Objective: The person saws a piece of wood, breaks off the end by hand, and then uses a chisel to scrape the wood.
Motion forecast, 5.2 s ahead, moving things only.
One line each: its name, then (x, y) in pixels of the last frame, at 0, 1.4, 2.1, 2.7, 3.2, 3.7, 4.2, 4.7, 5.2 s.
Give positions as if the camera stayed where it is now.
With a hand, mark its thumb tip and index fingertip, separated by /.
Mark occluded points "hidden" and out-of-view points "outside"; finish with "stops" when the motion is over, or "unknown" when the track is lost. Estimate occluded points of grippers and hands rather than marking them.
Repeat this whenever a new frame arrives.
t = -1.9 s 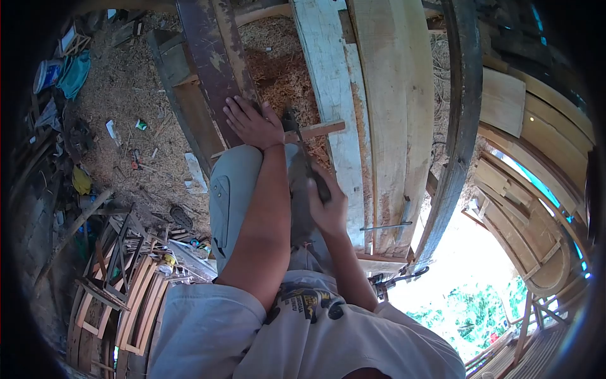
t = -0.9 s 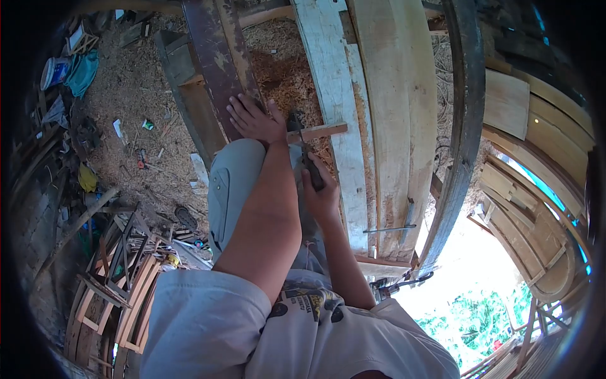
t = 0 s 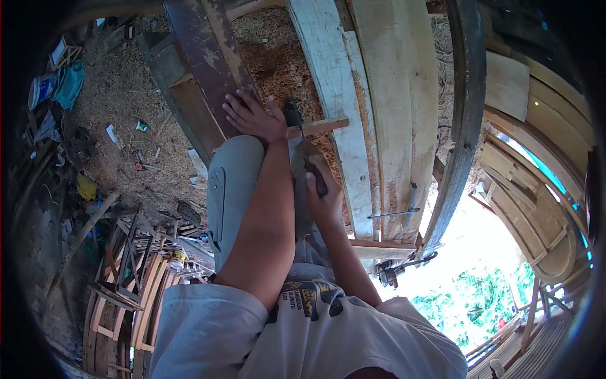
black-handled hand saw: (306, 153) (312, 164) (312, 167) (312, 167) (308, 147) (311, 163) (310, 157) (310, 155) (315, 174)
right hand: (311, 174)/(313, 158) (318, 187)/(320, 171) (320, 190)/(321, 175) (319, 193)/(322, 177) (314, 172)/(315, 157) (316, 189)/(320, 173) (315, 179)/(317, 165) (314, 172)/(317, 158) (318, 201)/(322, 185)

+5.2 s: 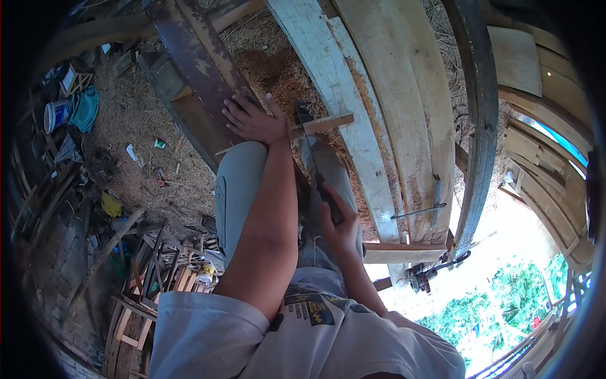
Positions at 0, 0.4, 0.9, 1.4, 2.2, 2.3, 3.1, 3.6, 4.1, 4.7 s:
black-handled hand saw: (315, 169) (313, 163) (314, 165) (307, 142) (318, 173) (315, 164) (314, 163) (308, 144) (318, 176) (315, 173)
right hand: (323, 198)/(324, 180) (319, 187)/(321, 169) (321, 187)/(324, 172) (312, 164)/(316, 147) (320, 195)/(324, 178) (321, 186)/(325, 169) (318, 181)/(321, 164) (317, 171)/(318, 154) (323, 204)/(326, 188) (317, 190)/(320, 176)

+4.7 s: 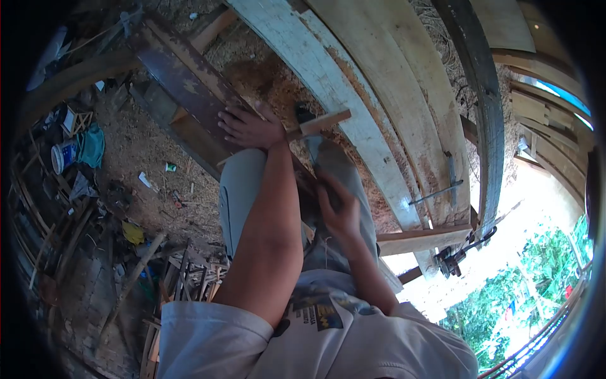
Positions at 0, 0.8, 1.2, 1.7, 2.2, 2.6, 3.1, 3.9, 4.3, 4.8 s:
black-handled hand saw: (315, 169) (306, 143) (311, 149) (380, 85) stops
narrow wooden stick: (291, 135) (290, 136) (292, 137) (291, 138) (285, 143) (285, 145) (262, 148) (252, 179) stops
left hand: (256, 99)/(225, 103) (258, 98)/(226, 103) (257, 99)/(226, 102) (254, 104)/(227, 104) (256, 109)/(241, 100) (290, 146)/(280, 134) (262, 148)/(252, 140) (248, 181)/(243, 175) stops
right hand: (320, 186)/(321, 171) (315, 168)/(314, 153) (318, 168)/(319, 153) (358, 126)/(367, 106) (339, 129)/(344, 105) (309, 140)/(310, 125) (299, 148)/(300, 138) (284, 188)/(291, 176) (281, 182)/(287, 168) (283, 177)/(288, 165)

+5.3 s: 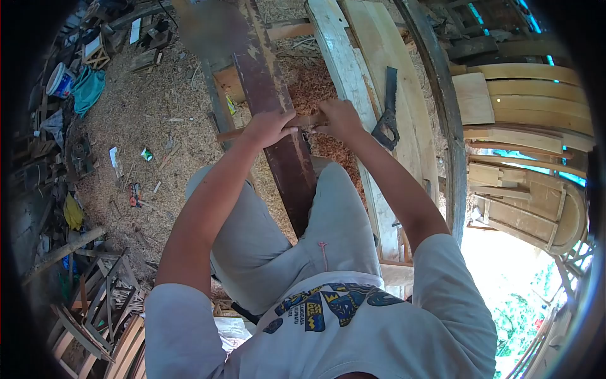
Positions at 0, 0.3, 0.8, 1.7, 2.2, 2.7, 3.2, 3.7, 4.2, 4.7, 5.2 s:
black-handled hand saw: (390, 109) (390, 109) (390, 109) (356, 112) (359, 116) (358, 114) (352, 101) (349, 87) (338, 95) (344, 110) (343, 104)
narrow wooden stick: (287, 124) (307, 118) (316, 114) (314, 124) (319, 123) (320, 121) stops
left hand: (295, 129)/(288, 115) (304, 121)/(302, 110) (314, 104)/(306, 95) (303, 94)/(288, 80) (303, 89)/(286, 80) stops
right hand: (317, 127)/(321, 113) (346, 123)/(355, 108) (372, 142)/(385, 128) (358, 135)/(364, 135) (361, 139)/(366, 141) (361, 138)/(365, 142) (365, 128)/(360, 110) (357, 101)/(351, 94) (346, 106)/(344, 104) (355, 130)/(352, 125) (349, 120)/(346, 115)

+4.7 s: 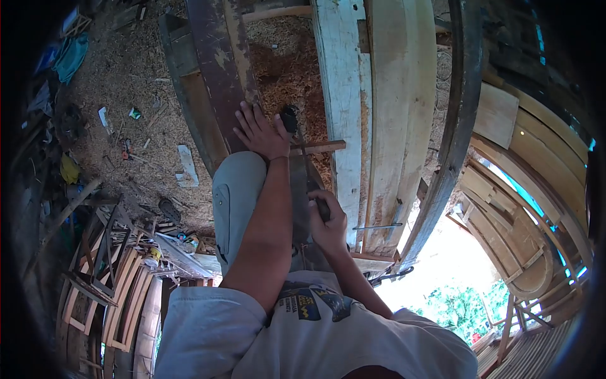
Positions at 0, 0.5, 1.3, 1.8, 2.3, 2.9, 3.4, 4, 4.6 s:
black-handled hand saw: (308, 175) (308, 165) (311, 174) (313, 190) (307, 178) (313, 175) (311, 175) (306, 172) (316, 157)
left hand: (275, 112)/(255, 102) (275, 110)/(256, 100) (272, 112)/(257, 102) (271, 113)/(257, 103) (282, 116)/(269, 104) (279, 112)/(259, 101) (282, 116)/(264, 104) (285, 115)/(269, 105) (277, 117)/(264, 109)
right hand: (313, 197)/(313, 190) (311, 182)/(310, 175) (312, 193)/(313, 186) (313, 211)/(313, 205) (302, 194)/(303, 187) (311, 190)/(312, 184) (309, 194)/(309, 187) (302, 188)/(305, 180) (314, 166)/(312, 158)

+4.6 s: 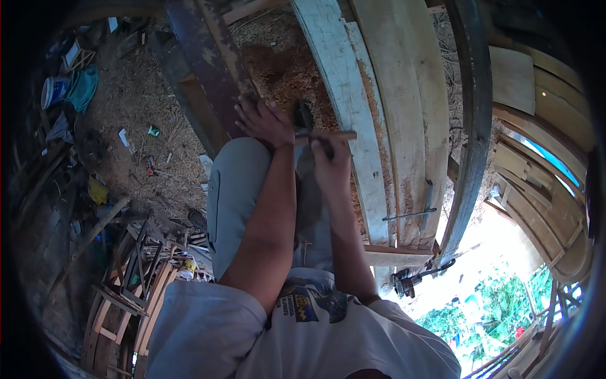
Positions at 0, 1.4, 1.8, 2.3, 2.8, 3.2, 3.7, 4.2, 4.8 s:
black-handled hand saw: (315, 133) (316, 157) (312, 158) (312, 148) (306, 133) (310, 142) (314, 153) (326, 146) (340, 137)
left hand: (272, 101)/(259, 96) (260, 94)/(233, 93) (258, 94)/(233, 94) (257, 95)/(233, 94) (256, 96)/(235, 94) (259, 96)/(236, 93) (261, 97)/(238, 94) (265, 101)/(247, 95) (294, 113)/(289, 110)
right hand: (314, 142)/(312, 134) (334, 186)/(330, 170) (327, 183)/(324, 174) (324, 167)/(322, 164) (313, 151)/(312, 144) (315, 165)/(315, 153) (315, 173)/(321, 149) (322, 171)/(334, 150) (339, 170)/(351, 148)

